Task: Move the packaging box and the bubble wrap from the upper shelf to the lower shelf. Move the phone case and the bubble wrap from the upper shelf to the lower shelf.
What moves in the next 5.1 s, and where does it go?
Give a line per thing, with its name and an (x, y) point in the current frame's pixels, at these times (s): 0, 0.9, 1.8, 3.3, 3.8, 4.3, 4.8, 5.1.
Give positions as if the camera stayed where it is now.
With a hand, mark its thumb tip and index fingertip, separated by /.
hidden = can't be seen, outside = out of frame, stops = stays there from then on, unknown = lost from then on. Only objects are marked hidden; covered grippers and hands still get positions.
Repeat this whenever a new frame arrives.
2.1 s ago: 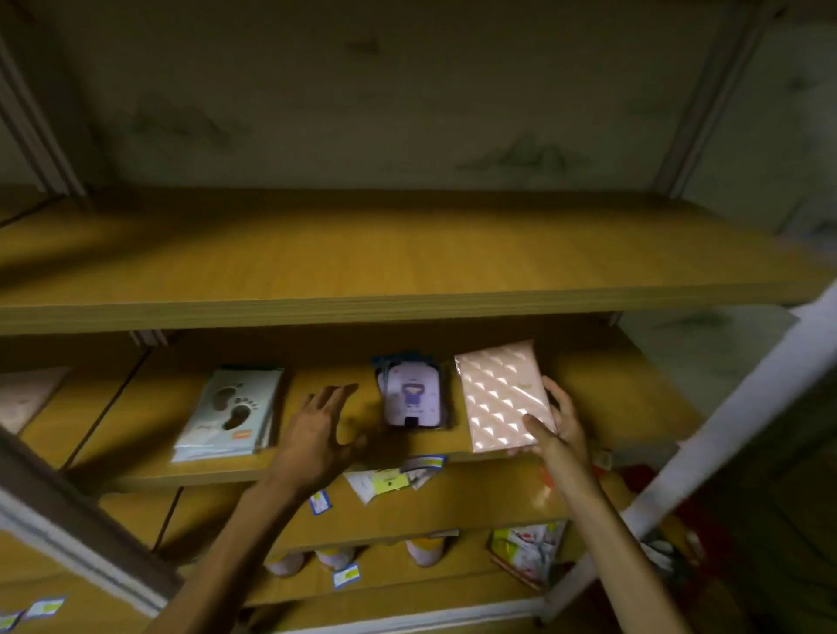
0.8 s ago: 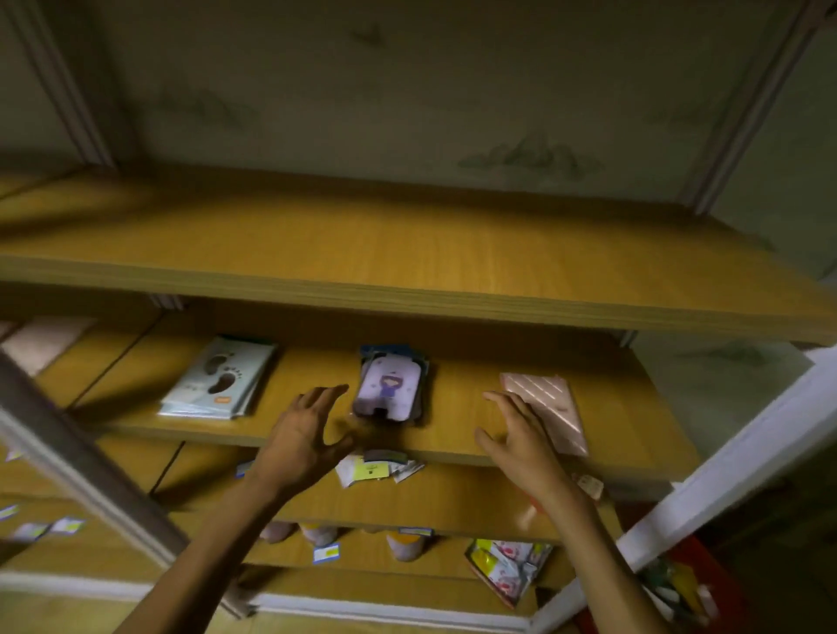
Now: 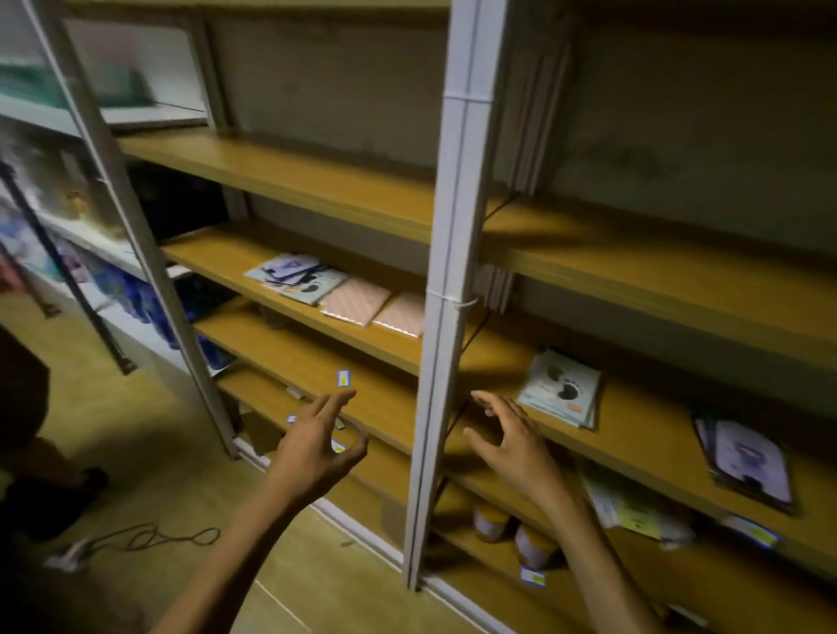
pink quilted bubble wrap pack: (356, 301) (356, 301) (351, 298) (355, 304) (428, 434) outside outside outside
purple cartoon phone case: (290, 265) (290, 265) (290, 260) (325, 280) (385, 352) (535, 462) (754, 507) (821, 480)
left hand: (369, 441)/(357, 390) (277, 309)/(272, 280) (278, 265)/(280, 261) (301, 287)/(318, 262) (352, 355)/(381, 323) (493, 466)/(528, 423) (716, 515)/(740, 464) (792, 490)/(807, 443)
right hand: (466, 428)/(470, 390) (337, 309)/(344, 289) (331, 302)/(373, 295) (342, 310)/(380, 301) (409, 458)/(453, 448) outside outside outside

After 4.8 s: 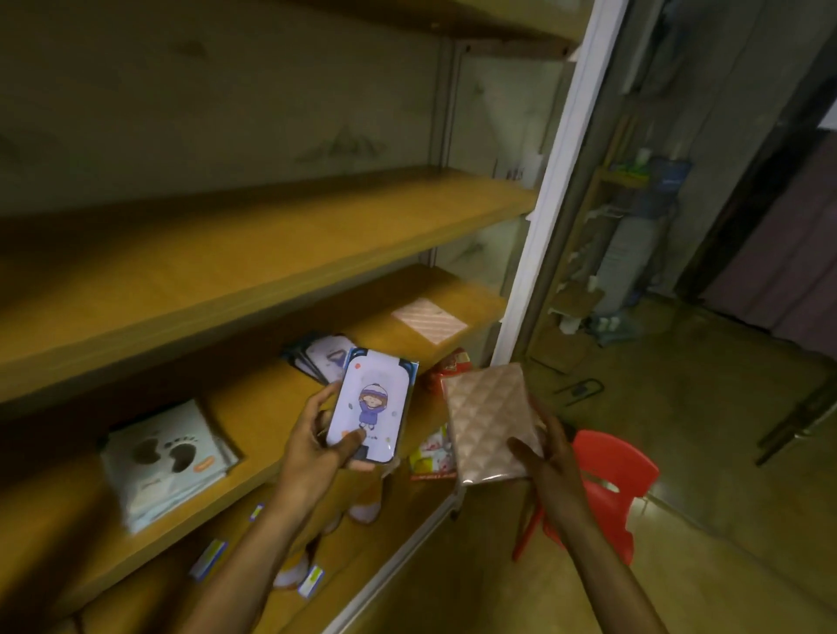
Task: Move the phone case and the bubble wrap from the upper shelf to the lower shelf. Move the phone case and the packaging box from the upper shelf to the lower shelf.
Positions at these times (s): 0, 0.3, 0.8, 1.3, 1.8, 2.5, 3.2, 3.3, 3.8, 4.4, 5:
pink quilted bubble wrap pack: (492, 424) (472, 359) (439, 316) (429, 323) (434, 315) stops
purple cartoon phone case: (371, 404) (376, 344) (369, 321) (368, 333) (330, 350) (332, 360) stops
left hand: (365, 436)/(345, 388) (373, 368)/(354, 332) (372, 339)/(348, 312) (380, 348)/(347, 327) (346, 362)/(307, 344) (353, 376)/(304, 368) outside outside unknown
right hand: (503, 437)/(528, 396) (484, 364)/(498, 333) (455, 315)/(455, 289) (452, 311)/(450, 293) (424, 321)/(414, 300) (407, 336)/(394, 315) (214, 570)/(166, 544) outside outside outside outside

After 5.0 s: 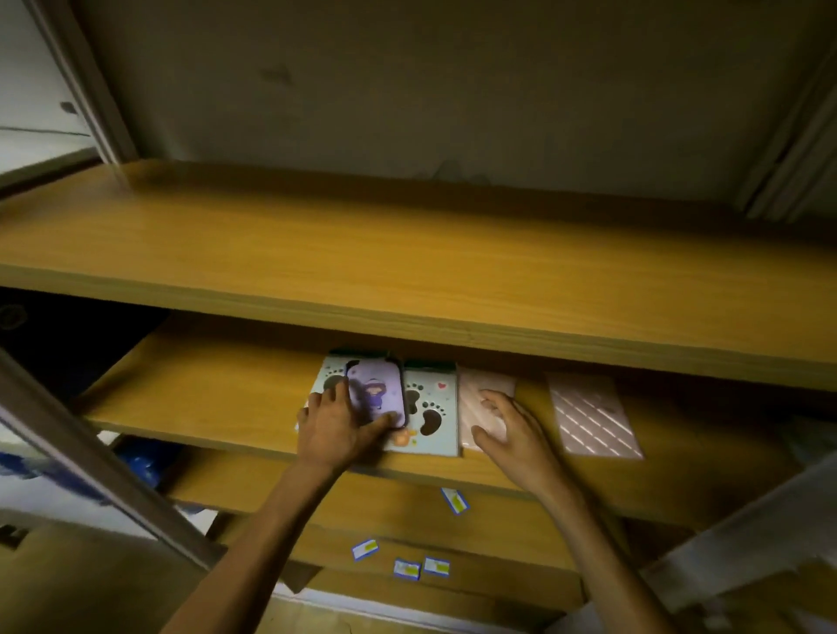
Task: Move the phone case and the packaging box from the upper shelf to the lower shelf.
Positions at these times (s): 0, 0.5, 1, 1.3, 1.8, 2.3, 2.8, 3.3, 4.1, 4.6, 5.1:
purple cartoon phone case: (375, 392) (376, 391) (349, 395) (324, 399) (306, 397) (323, 398) (425, 434) (701, 568) outside outside outside
footprint packaging box with orange bear: (426, 410) (426, 410) (424, 410) (420, 409) (419, 410) (438, 412) (563, 473) outside outside outside outside
left hand: (396, 414)/(348, 381) (386, 419)/(352, 359) (332, 410)/(326, 382) (307, 415)/(298, 385) (290, 412)/(279, 383) (307, 415)/(297, 385) (402, 454)/(407, 400) (677, 588)/(691, 510) outside outside outside
right hand: (476, 428)/(479, 394) (470, 452)/(479, 418) (426, 437)/(461, 415) (401, 436)/(457, 408) (402, 438)/(459, 415) (449, 434)/(463, 414) (584, 522)/(614, 484) outside outside outside outside

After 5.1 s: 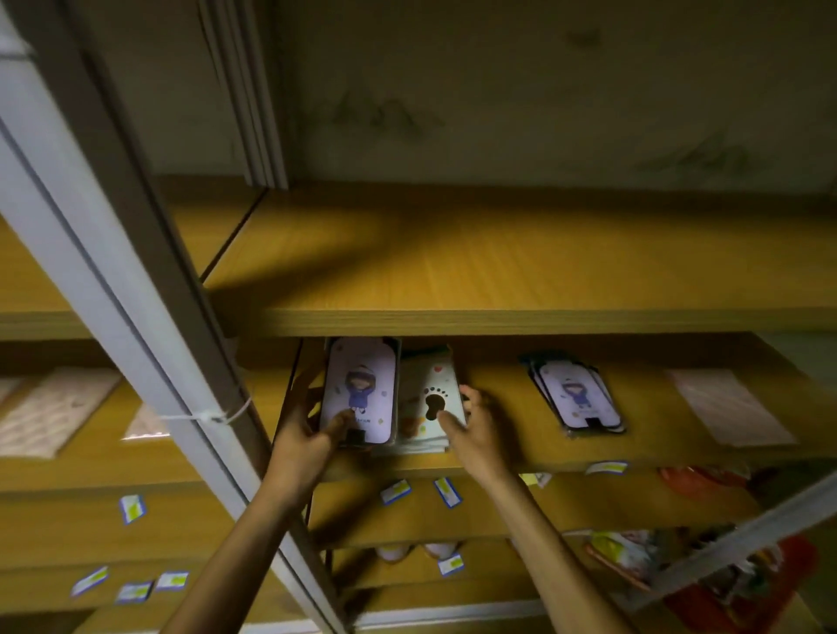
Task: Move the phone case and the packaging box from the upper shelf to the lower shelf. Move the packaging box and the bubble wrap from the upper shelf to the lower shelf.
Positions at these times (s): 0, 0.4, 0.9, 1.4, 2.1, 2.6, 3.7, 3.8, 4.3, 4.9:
purple cartoon phone case: (361, 391) (400, 394) (520, 399) (584, 389) (583, 396) stops
left hand: (350, 410)/(327, 362) (391, 416)/(371, 369) (514, 417)/(499, 370) (593, 405)/(562, 367) (554, 462)/(499, 412) outside/(237, 618) outside outside outside outside
right hand: (440, 412)/(456, 386) (510, 423)/(524, 381) (638, 444)/(648, 399) (713, 438)/(709, 398) (636, 425)/(625, 388) (404, 553)/(387, 491) outside outside outside/(45, 391) outside/(75, 402)

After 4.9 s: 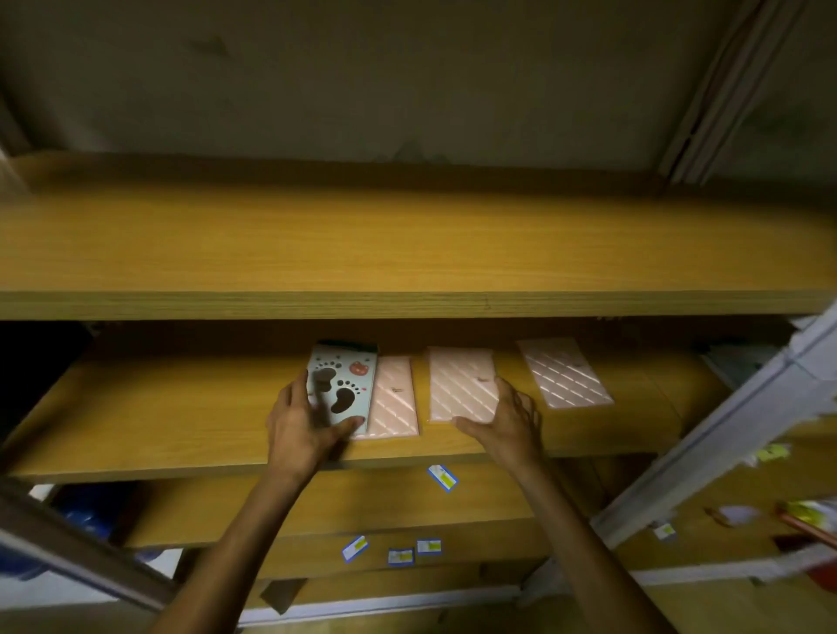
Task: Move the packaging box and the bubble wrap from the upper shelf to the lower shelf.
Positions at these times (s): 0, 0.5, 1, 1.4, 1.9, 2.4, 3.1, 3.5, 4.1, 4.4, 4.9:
footprint packaging box with pink lettering: (341, 388) (342, 386) (351, 385) (348, 386) (349, 387) (348, 388) (357, 387) (419, 403) (702, 493) outside outside
pink quilted bubble wrap pack: (463, 384) (463, 387) (469, 386) (463, 392) (459, 401) (457, 402) (467, 399) (552, 413) outside outside outside
left hand: (359, 421)/(308, 372) (336, 405)/(325, 389) (344, 410)/(336, 391) (340, 412)/(331, 393) (339, 415)/(332, 394) (339, 416)/(330, 394) (347, 418)/(339, 395) (409, 437)/(400, 395) (715, 542)/(698, 493) outside outside
right hand: (456, 416)/(499, 375) (456, 413)/(505, 372) (464, 411)/(513, 395) (463, 418)/(508, 402) (457, 427)/(507, 409) (458, 426)/(510, 417) (483, 415)/(498, 400) (571, 442)/(596, 405) outside outside outside

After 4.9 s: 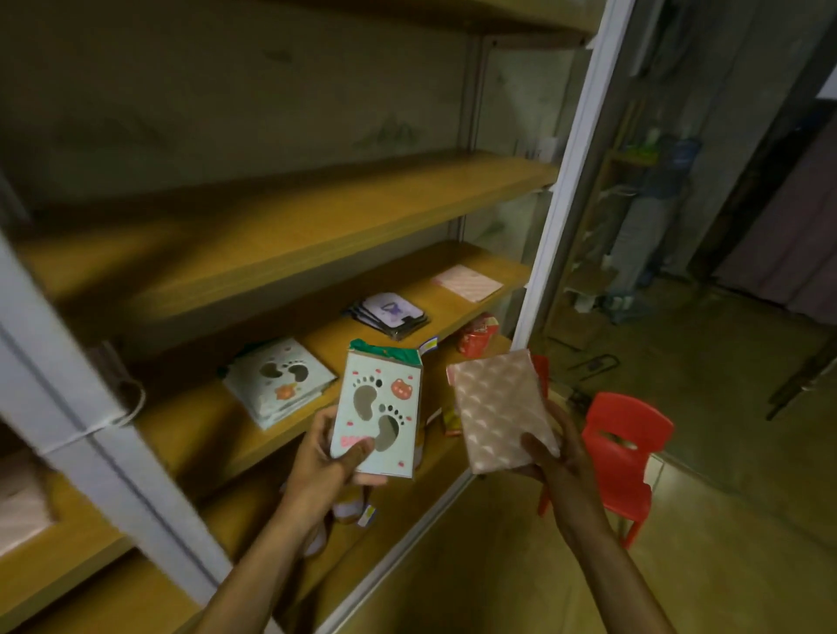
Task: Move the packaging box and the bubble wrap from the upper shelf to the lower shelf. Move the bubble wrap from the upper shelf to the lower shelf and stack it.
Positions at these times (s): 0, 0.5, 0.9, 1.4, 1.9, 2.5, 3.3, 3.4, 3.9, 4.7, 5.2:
footprint packaging box with pink lettering: (378, 409) (366, 335) (301, 356) (276, 375) (270, 381) stops
pink quilted bubble wrap pack: (502, 410) (460, 309) (413, 297) (401, 301) (426, 293) (486, 265) (483, 266) (483, 268) (493, 260) hidden hidden
left hand: (373, 445)/(356, 415) (372, 348)/(353, 333) (323, 364)/(297, 353) (299, 376)/(255, 375) (361, 343)/(322, 326) (458, 291)/(423, 285) (461, 295)/(441, 277) (461, 294)/(441, 276) (450, 307)/(415, 301) outside outside
right hand: (525, 438)/(541, 399) (479, 327)/(483, 302) (431, 309)/(427, 286) (419, 311)/(413, 289) (443, 304)/(441, 283) (497, 274)/(492, 259) (489, 273)/(486, 263) (491, 273)/(487, 264) (470, 283)/(455, 265) (277, 532)/(223, 512) outside

